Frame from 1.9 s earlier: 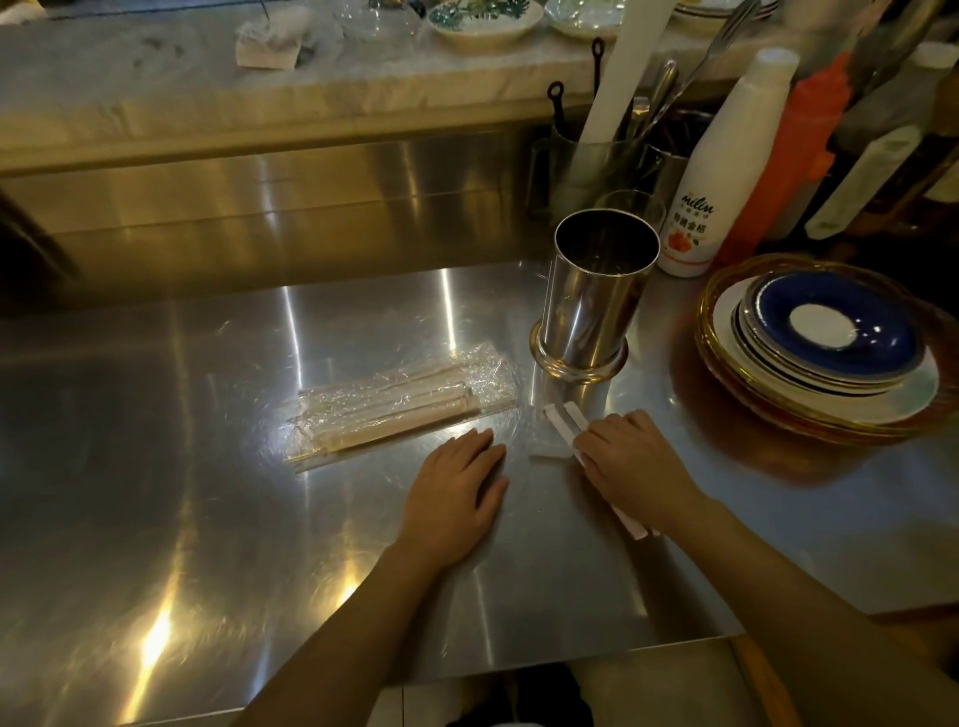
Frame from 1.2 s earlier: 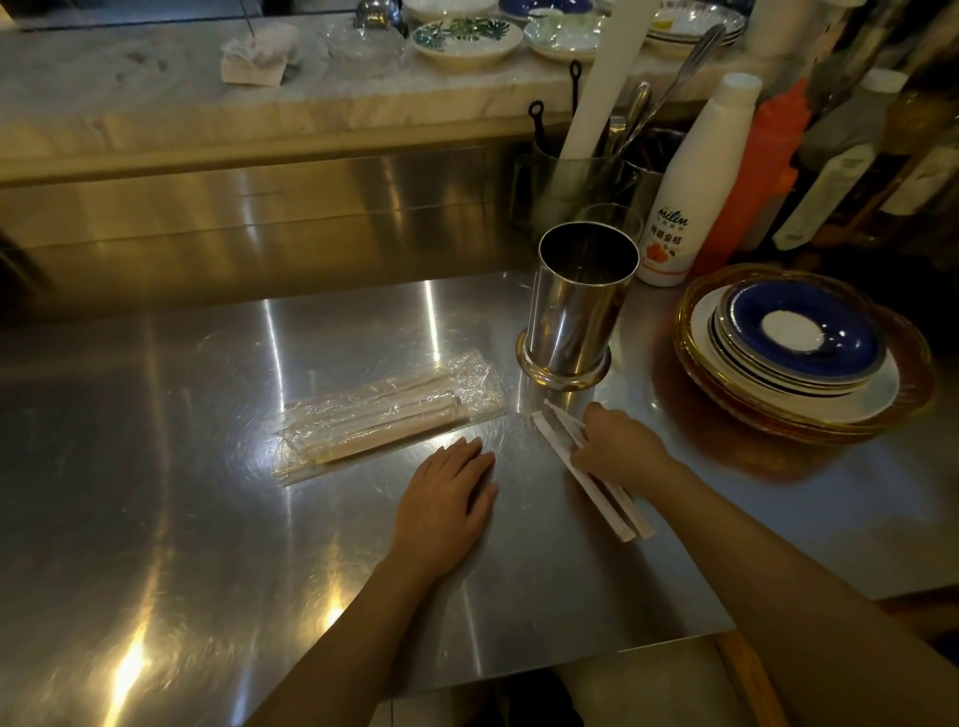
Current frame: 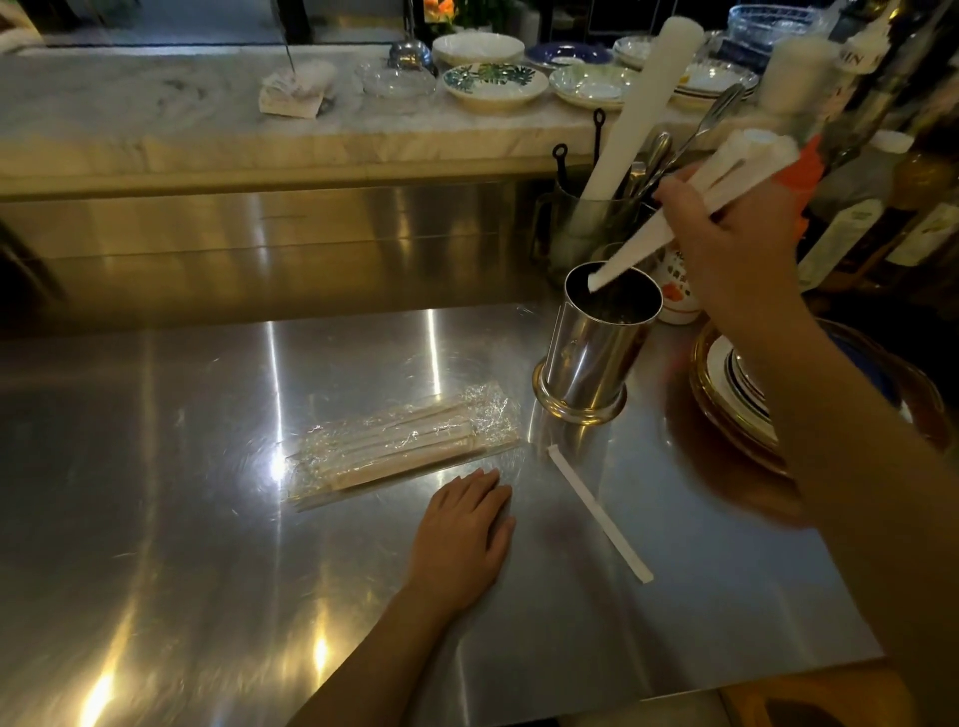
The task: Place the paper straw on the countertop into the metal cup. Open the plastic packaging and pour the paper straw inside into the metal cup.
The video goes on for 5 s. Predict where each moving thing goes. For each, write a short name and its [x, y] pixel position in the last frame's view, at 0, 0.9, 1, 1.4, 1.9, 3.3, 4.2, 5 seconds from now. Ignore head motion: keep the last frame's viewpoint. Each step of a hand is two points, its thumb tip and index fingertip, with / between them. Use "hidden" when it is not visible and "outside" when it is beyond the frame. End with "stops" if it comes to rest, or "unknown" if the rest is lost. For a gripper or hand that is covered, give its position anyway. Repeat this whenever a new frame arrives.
single white paper-wrapped straw: [601, 513] [601, 513] [601, 513] [598, 513] [589, 486] [593, 279] hidden hidden
left hand: [512, 513]/[509, 477] [512, 513]/[509, 480] [511, 513]/[508, 480] [511, 513]/[509, 478] [510, 514]/[508, 482] [511, 513]/[511, 477] [394, 448]/[376, 408] [401, 463]/[385, 426]
right hand: [669, 177]/[658, 198] [591, 242]/[586, 242] [603, 270]/[597, 270] [561, 487]/[574, 455] [563, 460]/[566, 465] [556, 260]/[552, 253] [427, 445]/[414, 404] [430, 452]/[432, 429]

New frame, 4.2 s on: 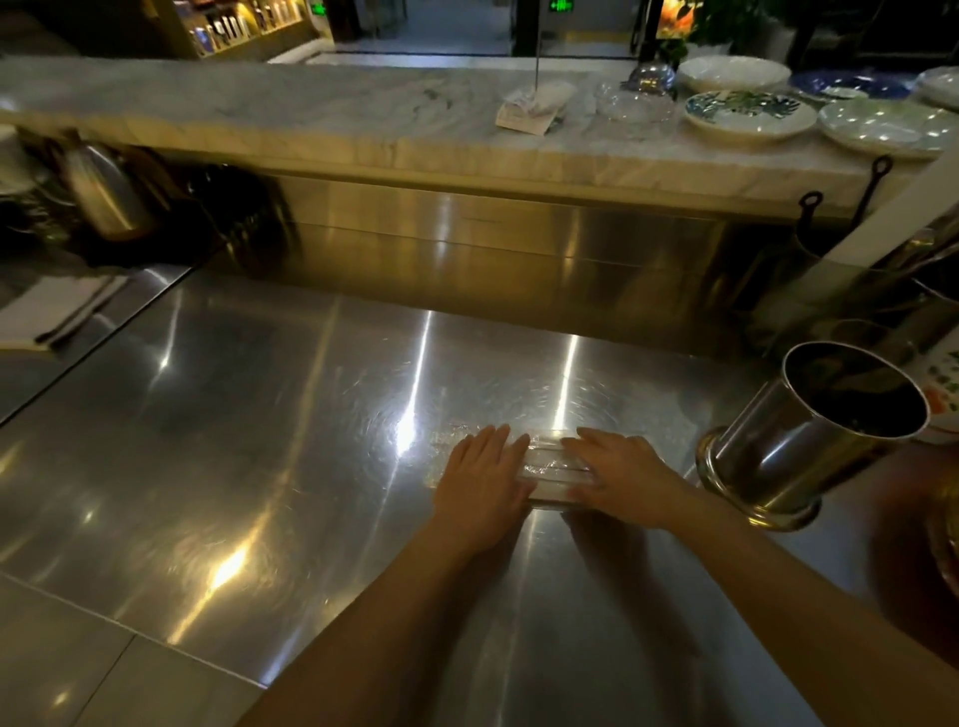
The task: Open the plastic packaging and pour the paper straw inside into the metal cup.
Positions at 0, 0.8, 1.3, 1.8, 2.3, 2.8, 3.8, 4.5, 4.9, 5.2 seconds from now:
clear plastic packaging: [548, 469] [549, 480] [548, 497] [531, 476] [563, 492] [566, 469] [582, 444] [579, 395] [580, 383] [572, 380]
large bundle of white paper-wrapped straws: [548, 472] [546, 487] [542, 503] [529, 498] [556, 511] [568, 524] [573, 554] stops
left hand: [530, 473]/[523, 426] [533, 490]/[528, 447] [524, 527]/[534, 490] [557, 532]/[537, 483] [573, 514]/[558, 487] [561, 542]/[560, 500] [637, 407]/[634, 318] [602, 207]/[614, 210] [631, 234]/[615, 160] [766, 234]/[774, 101]
right hand: [563, 481]/[559, 434] [563, 488]/[571, 465] [572, 475]/[585, 443] [568, 448]/[581, 451] [576, 452]/[581, 440] [588, 374]/[593, 381] [607, 341]/[625, 346] [751, 281]/[767, 204] [729, 316]/[716, 310] [704, 281]/[697, 277]

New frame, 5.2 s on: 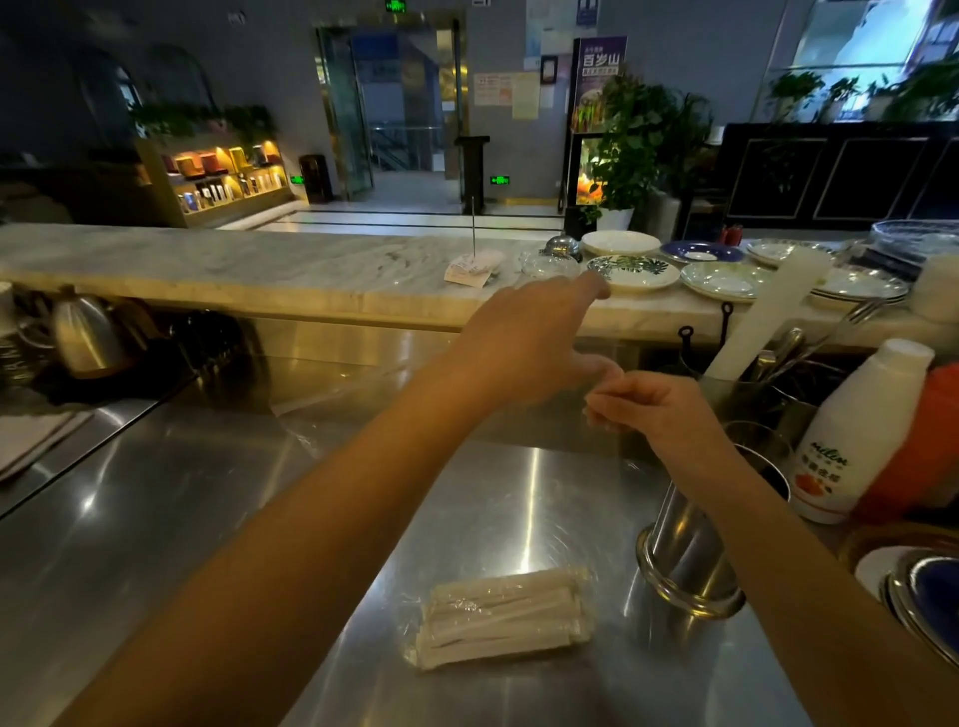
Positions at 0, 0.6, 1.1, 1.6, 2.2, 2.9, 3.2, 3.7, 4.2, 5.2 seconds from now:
clear plastic packaging: [502, 480] [475, 445] [448, 441] [441, 453] [455, 504] [474, 498] [489, 500] [515, 484] [524, 486] [609, 423]
large bundle of white paper-wrapped straws: [501, 618] [524, 594] [528, 580] [516, 545] [578, 542] [594, 528] [603, 519] [562, 551] [548, 554] [624, 529]
left hand: [618, 368]/[610, 287] [559, 305]/[551, 305] [587, 409]/[605, 377] [521, 353]/[524, 356] [415, 396]/[422, 398] [403, 406]/[404, 407] [398, 420]/[400, 421] [418, 406]/[423, 407] [489, 434]/[491, 401] [657, 349]/[650, 352]
right hand: [593, 399]/[586, 397] [595, 469]/[589, 470] [568, 451]/[563, 454] [583, 489]/[580, 485] [602, 448]/[599, 444] [641, 451]/[635, 451] [638, 427]/[634, 428] [684, 417]/[678, 411] [676, 438]/[669, 436] [742, 536]/[738, 528]

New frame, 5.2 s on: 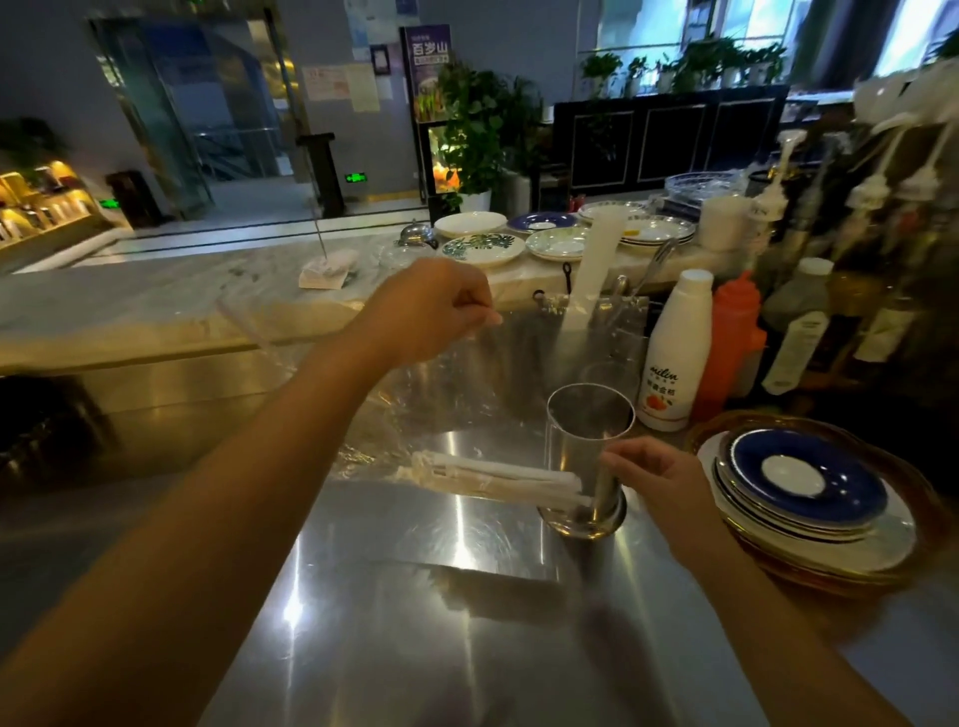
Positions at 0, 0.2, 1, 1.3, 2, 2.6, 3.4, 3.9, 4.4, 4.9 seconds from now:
clear plastic packaging: [472, 390] [507, 366] [779, 312] [877, 281] [845, 273] [740, 245] [644, 247] [627, 247] [613, 269] [589, 285]
large bundle of white paper-wrapped straws: [494, 480] [528, 462] [778, 451] [893, 453] [862, 427] [797, 365] [712, 346] [687, 335] [676, 353] [658, 373]
left hand: [495, 313]/[490, 316] [531, 275]/[529, 282] [838, 147]/[812, 153] outside/[926, 111] [767, 145]/[755, 149] [653, 136]/[651, 143] [564, 177]/[569, 181] [537, 176]/[537, 182] [540, 240]/[540, 233] [530, 262]/[533, 264]
right hand: [600, 457]/[596, 452] [627, 474]/[619, 465] outside outside outside outside [886, 230]/[879, 229] [839, 204]/[837, 210] [814, 217]/[813, 218] [770, 297]/[769, 297]

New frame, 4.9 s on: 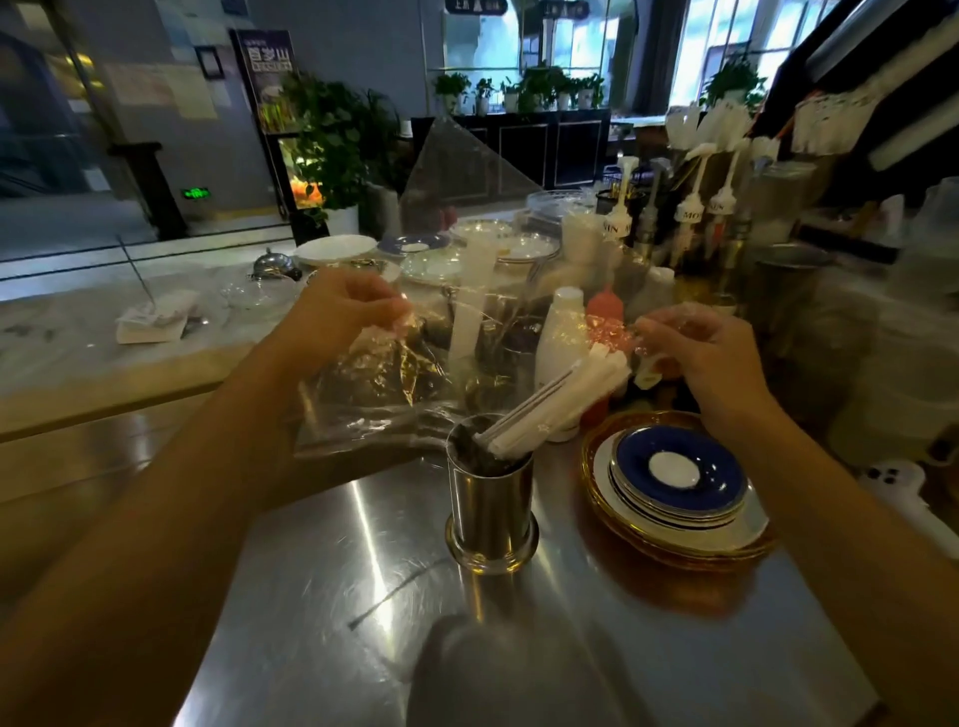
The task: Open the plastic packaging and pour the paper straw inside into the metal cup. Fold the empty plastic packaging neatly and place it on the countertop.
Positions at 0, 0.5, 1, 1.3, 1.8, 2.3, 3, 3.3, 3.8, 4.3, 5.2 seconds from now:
clear plastic packaging: [472, 322] [472, 291] [462, 287] [468, 290] [457, 267] [443, 275] [427, 269] [406, 312] [354, 486] [360, 634] [359, 640]
large bundle of white paper-wrapped straws: [551, 405] [542, 381] [502, 415] [505, 413] [500, 426] [489, 449] stops
left hand: [406, 301]/[410, 303] [377, 285]/[383, 292] [361, 295]/[367, 301] [363, 310]/[365, 310] [344, 321]/[350, 319] [338, 304]/[341, 306] [286, 261]/[296, 269] [260, 307]/[268, 313] [211, 519]/[214, 525] [243, 664]/[246, 672] [244, 671]/[251, 686]
right hand: [639, 320]/[639, 322] [619, 250]/[617, 254] [606, 246]/[610, 248] [588, 326]/[584, 319] [578, 254]/[575, 265] [560, 276]/[558, 276] [571, 246]/[567, 253] [554, 277]/[546, 289] [521, 457]/[540, 398] [483, 474]/[488, 420] [468, 484]/[473, 414]

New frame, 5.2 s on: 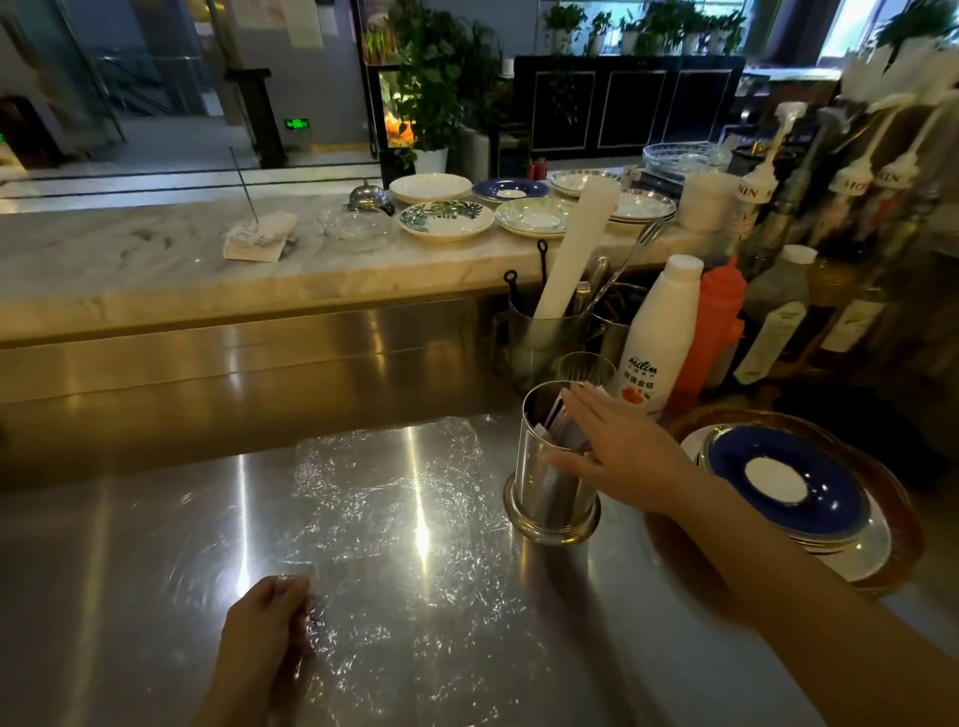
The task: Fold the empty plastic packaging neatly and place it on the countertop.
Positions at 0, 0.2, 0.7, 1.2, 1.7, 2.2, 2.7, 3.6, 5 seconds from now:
clear plastic packaging: [412, 577] [415, 576] [413, 593] [405, 629] [386, 594] [378, 600] [389, 560] [394, 612] [433, 529]
left hand: [308, 580]/[313, 595] [306, 587]/[310, 599] [308, 608]/[306, 610] [301, 674]/[294, 669] [255, 619]/[264, 621] [235, 619]/[231, 611] [229, 613]/[245, 596] [269, 557]/[287, 550] [332, 547]/[353, 537]
right hand: [547, 453]/[559, 381] [548, 462]/[555, 393] [475, 517]/[472, 508] [474, 543]/[495, 514] [475, 528]/[479, 530] [483, 550]/[478, 543] [515, 513]/[501, 515] [453, 534]/[435, 468] [513, 486]/[499, 482]

